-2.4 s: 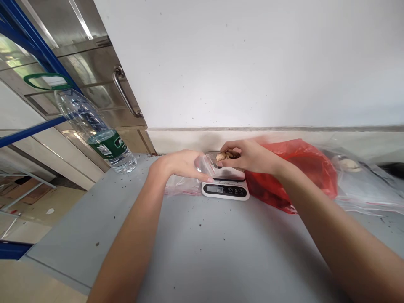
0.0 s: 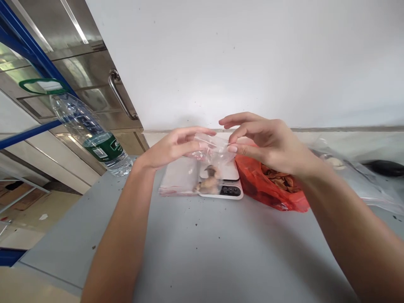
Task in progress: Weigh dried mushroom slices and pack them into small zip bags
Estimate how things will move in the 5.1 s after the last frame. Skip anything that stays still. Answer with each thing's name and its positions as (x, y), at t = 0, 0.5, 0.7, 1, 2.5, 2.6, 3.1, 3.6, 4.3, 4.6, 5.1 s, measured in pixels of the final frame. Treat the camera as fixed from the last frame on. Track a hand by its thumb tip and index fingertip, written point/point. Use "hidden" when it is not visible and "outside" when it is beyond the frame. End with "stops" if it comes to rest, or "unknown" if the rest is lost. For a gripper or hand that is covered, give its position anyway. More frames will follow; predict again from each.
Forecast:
small clear zip bag: (211, 165) (222, 160) (227, 152) (227, 156) (234, 168) (230, 167) (226, 166) (225, 166) (235, 141) (259, 155) (389, 106)
handful of tan dried mushroom slices: (209, 181) (223, 176) (230, 169) (230, 172) (229, 188) (225, 183) (210, 182) (219, 181) (223, 159) (236, 165) (388, 108)
left hand: (214, 150)/(220, 139) (226, 136)/(214, 139) (229, 131)/(212, 136) (225, 132)/(210, 139) (229, 142)/(225, 150) (228, 142)/(226, 153) (229, 138)/(225, 147) (232, 140)/(225, 147) (228, 154)/(226, 129) (234, 157)/(235, 144) (274, 160)/(270, 154)
right hand: (223, 147)/(230, 154) (242, 143)/(252, 138) (236, 149)/(239, 134) (233, 152)/(236, 151) (242, 149)/(259, 160) (240, 151)/(255, 160) (235, 152)/(246, 158) (225, 147)/(242, 157) (250, 134)/(268, 143) (272, 159)/(277, 162) outside/(371, 109)

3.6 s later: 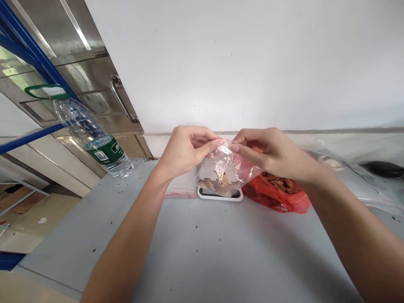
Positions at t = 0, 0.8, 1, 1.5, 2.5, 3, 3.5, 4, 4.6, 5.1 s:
small clear zip bag: (224, 168) (234, 143) (260, 157) (393, 108) (342, 162) stops
handful of tan dried mushroom slices: (218, 183) (222, 161) (234, 167) (380, 111) (355, 162) (355, 162) (355, 162) (355, 162) hidden hidden
handful of dark dried mushroom slices: hidden hidden hidden hidden hidden hidden (264, 168) (263, 168) (246, 156) (217, 166)
left hand: (230, 142)/(224, 149) (227, 156)/(225, 132) (233, 159)/(234, 147) (272, 162)/(268, 157) (261, 197)/(263, 195) (254, 188)/(256, 189) (247, 182)/(249, 181) (243, 181)/(246, 178) (208, 174)/(207, 163) (197, 174)/(198, 163)
right hand: (224, 149)/(241, 159) (248, 137)/(266, 146) (269, 161)/(275, 164) (397, 120)/(365, 112) (268, 181)/(263, 179) (273, 187)/(257, 180) (269, 179)/(257, 175) (257, 176)/(257, 177) (239, 169)/(244, 164) (213, 172)/(210, 168)

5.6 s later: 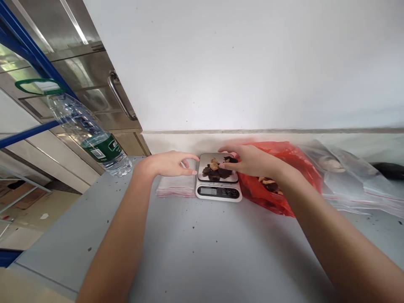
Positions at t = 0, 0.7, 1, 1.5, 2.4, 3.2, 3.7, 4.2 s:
small clear zip bag: hidden hidden hidden hidden hidden (176, 179) (177, 169) (186, 156)
dark dried mushroom piece: hidden (230, 161) (230, 161) (229, 157) (228, 153) (274, 161) hidden hidden
left hand: (198, 174)/(197, 161) (199, 173)/(197, 162) (199, 173)/(197, 161) (199, 173)/(197, 161) (195, 173)/(195, 162) (181, 189)/(183, 175) (176, 168)/(172, 167) (196, 151)/(194, 139)
right hand: (218, 164)/(216, 153) (233, 155)/(225, 155) (241, 162)/(227, 161) (238, 157)/(227, 156) (237, 152)/(226, 154) (276, 155)/(263, 154) (223, 158)/(207, 156) (207, 158)/(198, 158)

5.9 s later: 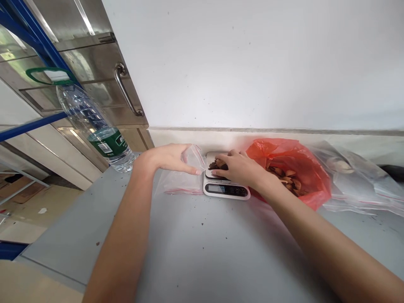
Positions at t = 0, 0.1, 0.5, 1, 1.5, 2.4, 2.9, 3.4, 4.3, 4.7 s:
small clear zip bag: hidden (184, 169) (188, 174) (189, 174) (190, 174) (197, 171) (202, 169) (231, 161) (235, 149) (236, 162)
handful of dark dried mushroom slices: (218, 165) (220, 166) (224, 166) (224, 162) (222, 157) (205, 170) (194, 178) (225, 179) (227, 162) (231, 185)
right hand: (213, 169)/(215, 165) (215, 173)/(213, 167) (228, 169)/(223, 172) (226, 165)/(222, 164) (226, 162)/(222, 158) (238, 165)/(229, 159) (221, 144)/(230, 145) (258, 149)/(263, 154) (258, 148)/(271, 152) (255, 152)/(266, 158)

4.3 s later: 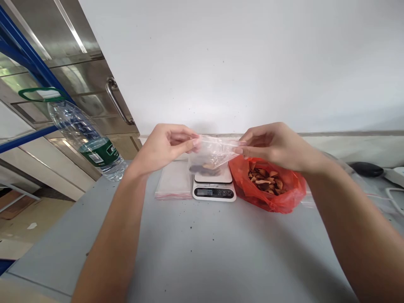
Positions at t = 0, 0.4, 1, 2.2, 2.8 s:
small clear zip bag: (213, 156) (214, 167) (220, 173) (215, 162) (246, 161)
handful of dark dried mushroom slices: (206, 167) (208, 188) (216, 189) (210, 179) (217, 174)
left hand: (208, 144)/(201, 145) (212, 141)/(203, 146) (220, 150)/(213, 153) (210, 143)/(210, 149) (227, 166)/(226, 149)
right hand: (229, 154)/(244, 157) (228, 158)/(240, 163) (224, 158)/(248, 164) (227, 152)/(238, 157) (241, 169)/(240, 166)

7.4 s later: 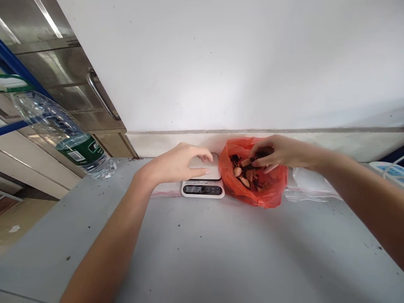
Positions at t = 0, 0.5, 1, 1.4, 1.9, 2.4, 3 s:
handful of brown and cream mushroom slices: (258, 157) (206, 158) (196, 167) stops
brown dried mushroom piece: hidden hidden hidden hidden (212, 158) (210, 158) (250, 155)
left hand: (208, 170)/(210, 167) (186, 175)/(184, 160) unknown
right hand: (252, 164)/(251, 163) (204, 160)/(201, 157) (194, 166)/(193, 159) (201, 156)/(200, 152) (210, 153)/(212, 153) (211, 157)/(211, 158) (244, 145)/(244, 151)

